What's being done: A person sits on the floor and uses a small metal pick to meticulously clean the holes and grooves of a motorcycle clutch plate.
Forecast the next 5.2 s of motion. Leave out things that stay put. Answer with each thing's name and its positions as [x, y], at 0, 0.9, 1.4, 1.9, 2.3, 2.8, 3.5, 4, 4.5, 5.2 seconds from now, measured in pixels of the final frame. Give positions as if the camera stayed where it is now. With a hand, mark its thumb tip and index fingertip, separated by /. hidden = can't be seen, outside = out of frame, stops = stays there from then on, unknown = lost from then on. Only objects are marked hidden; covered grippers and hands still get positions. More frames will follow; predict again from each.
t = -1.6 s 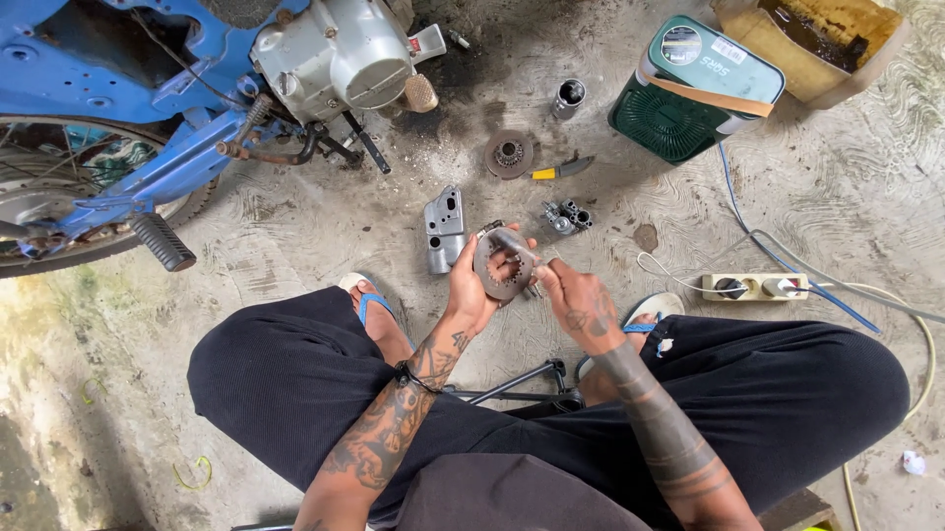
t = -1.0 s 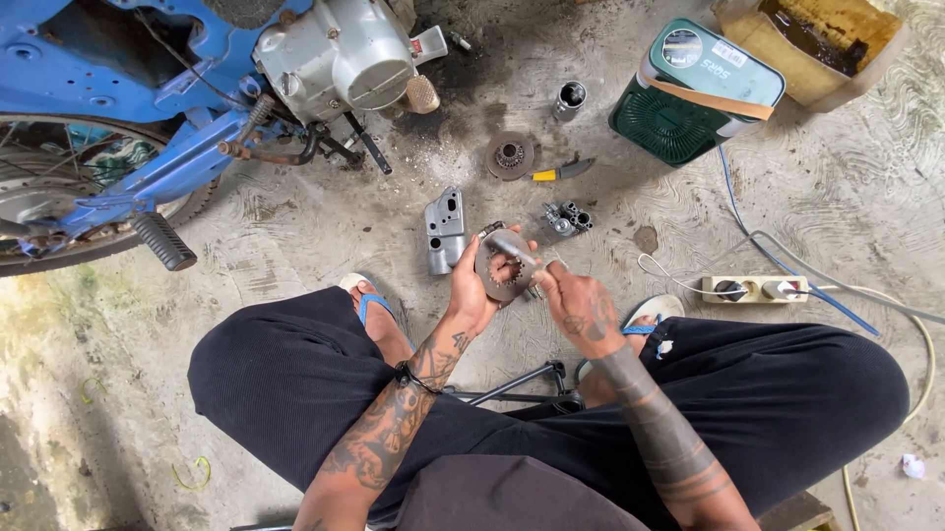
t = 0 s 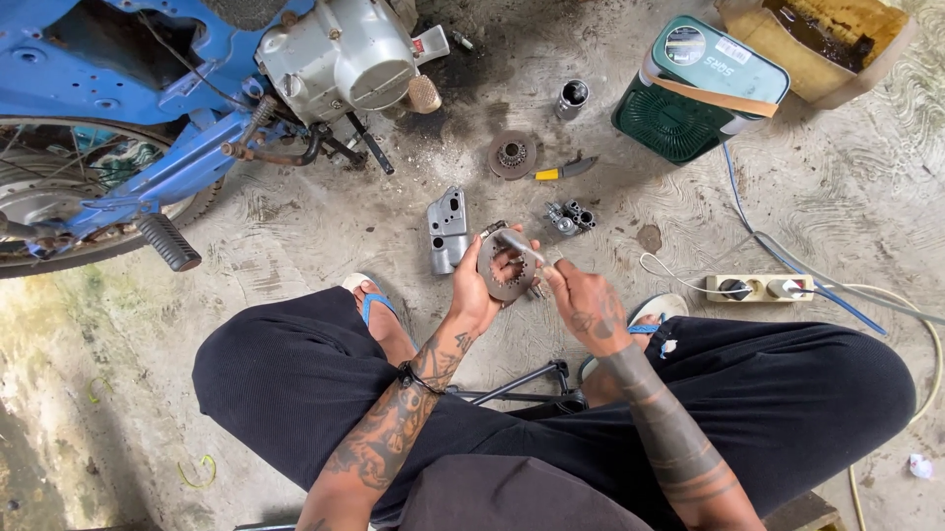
small metal wire brush: [533, 255] [524, 266] [537, 250] [522, 269] [532, 258] [523, 269] [521, 272] [540, 254] [522, 270] [529, 265]
right hand: [546, 271]/[558, 287] [534, 280]/[548, 296] [549, 266]/[560, 280] [532, 282]/[548, 297] [544, 273]/[554, 288] [530, 284]/[547, 298] [531, 285]/[542, 296] [552, 267]/[560, 278] [531, 283]/[544, 297] [539, 277]/[550, 292]

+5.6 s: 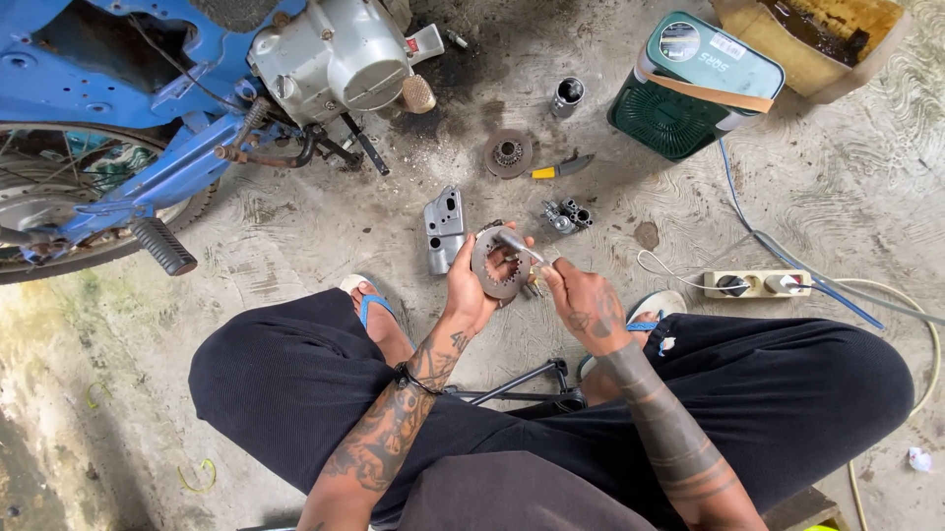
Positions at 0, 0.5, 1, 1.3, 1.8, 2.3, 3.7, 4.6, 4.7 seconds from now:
ring-shaped metal clutch plate: [501, 263] [500, 261] [500, 263] [500, 262] [500, 263] [503, 265] [463, 237] stops
small metal wire brush: [534, 255] [519, 273] [524, 268] [525, 268] [535, 261] [520, 269] [511, 277] [523, 262] [512, 278]
left hand: [468, 232]/[509, 223] [466, 231]/[506, 221] [467, 232]/[507, 222] [465, 232]/[507, 223] [467, 232]/[507, 223] [474, 236]/[513, 228] [418, 212]/[464, 194] stops
right hand: [547, 270]/[558, 287] [529, 285]/[545, 300] [533, 282]/[549, 297] [534, 281]/[548, 296] [545, 270]/[556, 289] [529, 284]/[545, 297] [520, 292]/[531, 300] [533, 275]/[548, 291] [522, 287]/[534, 299]

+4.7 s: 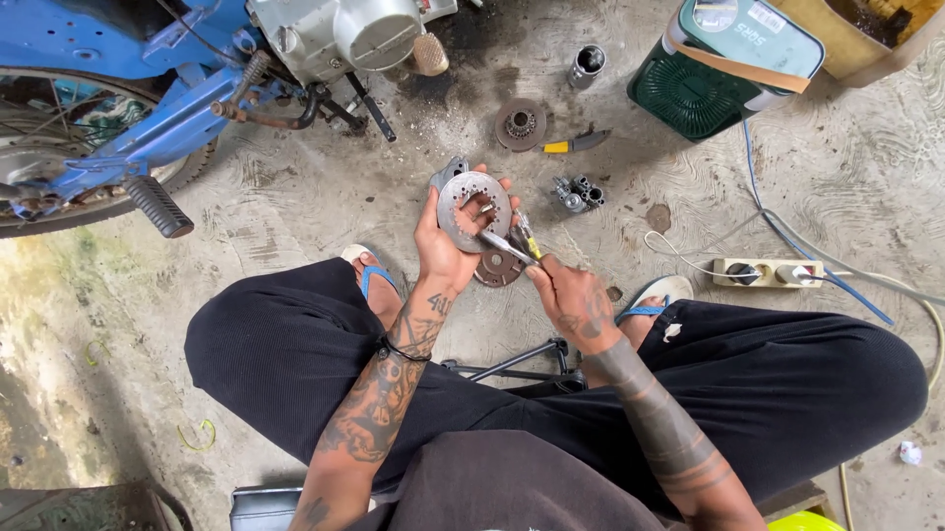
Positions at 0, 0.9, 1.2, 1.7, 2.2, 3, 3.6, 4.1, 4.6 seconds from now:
small metal wire brush: [520, 255] [518, 256] [517, 258] [527, 244] [531, 241] [519, 255] [517, 256] [535, 238] [524, 251]
right hand: [530, 266]/[541, 278] [526, 268]/[541, 278] [525, 272]/[540, 281] [539, 258]/[553, 272] [540, 257]/[555, 270] [529, 269]/[542, 280] [528, 269]/[543, 283] [546, 256]/[560, 270] [537, 264]/[548, 285]

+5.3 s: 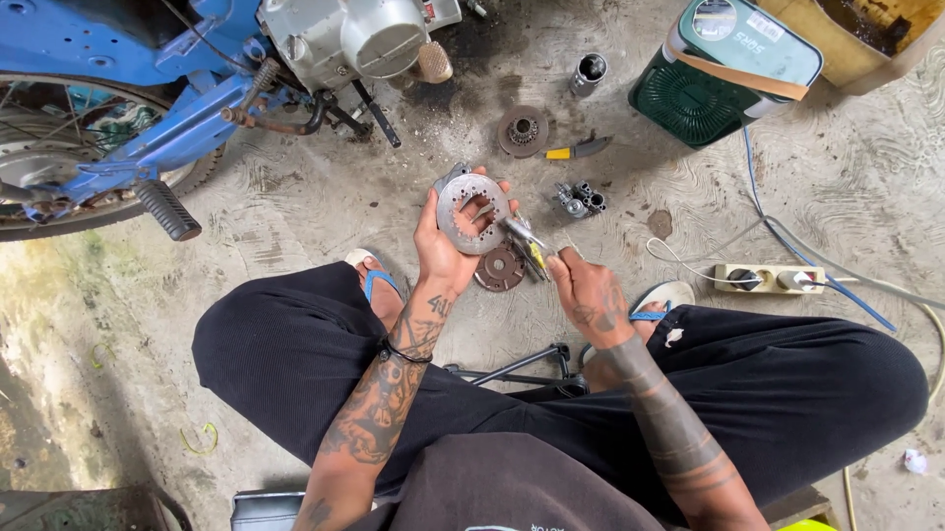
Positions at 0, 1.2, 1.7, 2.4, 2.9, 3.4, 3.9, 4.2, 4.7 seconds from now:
ring-shaped metal clutch plate: [474, 214] [472, 213] [479, 212] [484, 214] [495, 216] [504, 198] [531, 199] [528, 207] [505, 221]
small metal wire brush: [537, 243] [535, 240] [519, 258] [540, 216] [548, 182] [574, 147] [587, 186] [573, 195] [591, 178]
left hand: [428, 184]/[477, 166] [427, 183]/[477, 167] [434, 182]/[486, 166] [440, 182]/[492, 165] [446, 172]/[509, 156] [460, 158]/[526, 147] [485, 143]/[558, 141] [480, 152]/[548, 153] [464, 177]/[526, 176]
right hand: [548, 259]/[561, 275] [549, 258]/[562, 275] [533, 276]/[547, 287] [561, 223]/[589, 238] [562, 177]/[615, 177] [570, 149]/[636, 144] [592, 190]/[645, 181] [567, 197]/[619, 190] [584, 183]/[637, 174]

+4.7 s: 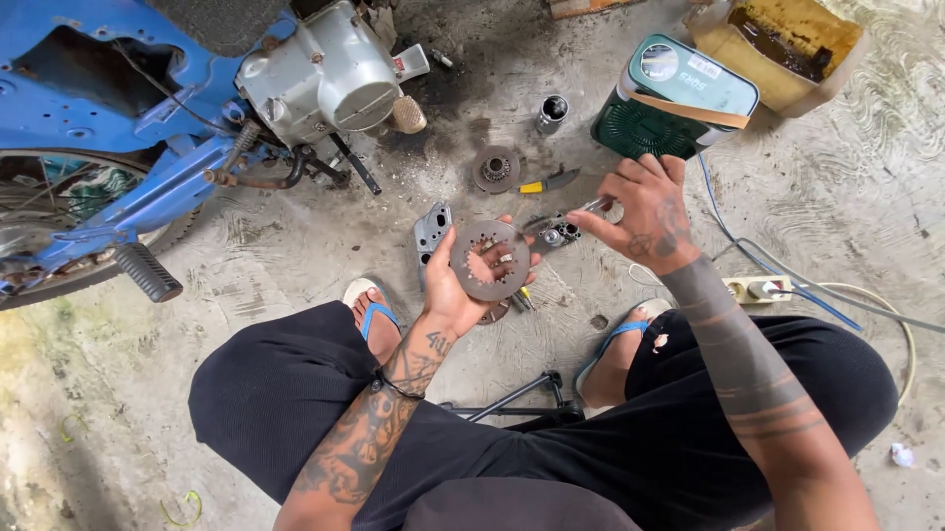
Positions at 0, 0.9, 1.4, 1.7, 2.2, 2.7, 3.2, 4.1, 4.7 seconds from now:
ring-shaped metal clutch plate: [490, 260] [501, 262] [505, 267] [506, 267] [510, 271] [514, 275] [518, 278] stops
small metal wire brush: [567, 215] [561, 230] [556, 239] [552, 242] [548, 243] [545, 245] [545, 235] [539, 245] [536, 247]
left hand: [449, 221]/[506, 216] [459, 224]/[518, 217] [464, 229]/[524, 224] [466, 229]/[526, 224] [472, 231]/[531, 227] [479, 233]/[534, 233] [489, 238]/[536, 237] [493, 238]/[538, 245] [494, 239]/[538, 246]
right hand: [562, 220]/[608, 209] [558, 231]/[601, 218] [555, 234]/[597, 219] [550, 237]/[594, 225] [543, 239]/[586, 224] [533, 249]/[575, 232] [537, 233]/[581, 222] [532, 241]/[571, 227] [527, 247]/[570, 234]

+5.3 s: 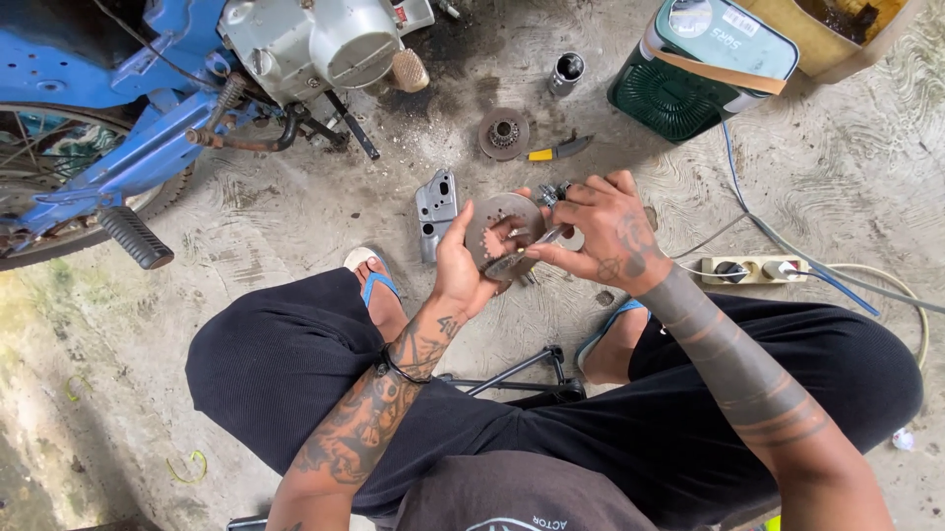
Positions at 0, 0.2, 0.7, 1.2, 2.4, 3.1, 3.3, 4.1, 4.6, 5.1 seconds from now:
ring-shaped metal clutch plate: [505, 236] [491, 222] [506, 235] [501, 236] [495, 226] [479, 220] [478, 219] [484, 222] stops
small metal wire brush: [532, 251] [540, 233] [561, 194] [632, 259] [581, 143] [492, 215] [483, 236] [489, 234] [495, 228] [505, 213]
left hand: [465, 191]/[521, 195] [447, 183]/[507, 170] [464, 195]/[525, 184] [465, 197]/[523, 190] [451, 188]/[509, 177] [432, 192]/[483, 171] [427, 191]/[480, 171] [434, 190]/[489, 171] [438, 190]/[492, 176] [439, 195]/[488, 182]
right hand: [522, 251]/[569, 236] [537, 233]/[581, 222] [555, 198]/[602, 197] [589, 380]/[606, 424] [590, 177]/[561, 211] [516, 250]/[499, 202] [507, 264]/[488, 218] [509, 264]/[489, 217] [517, 258]/[495, 216] [529, 244]/[509, 198]

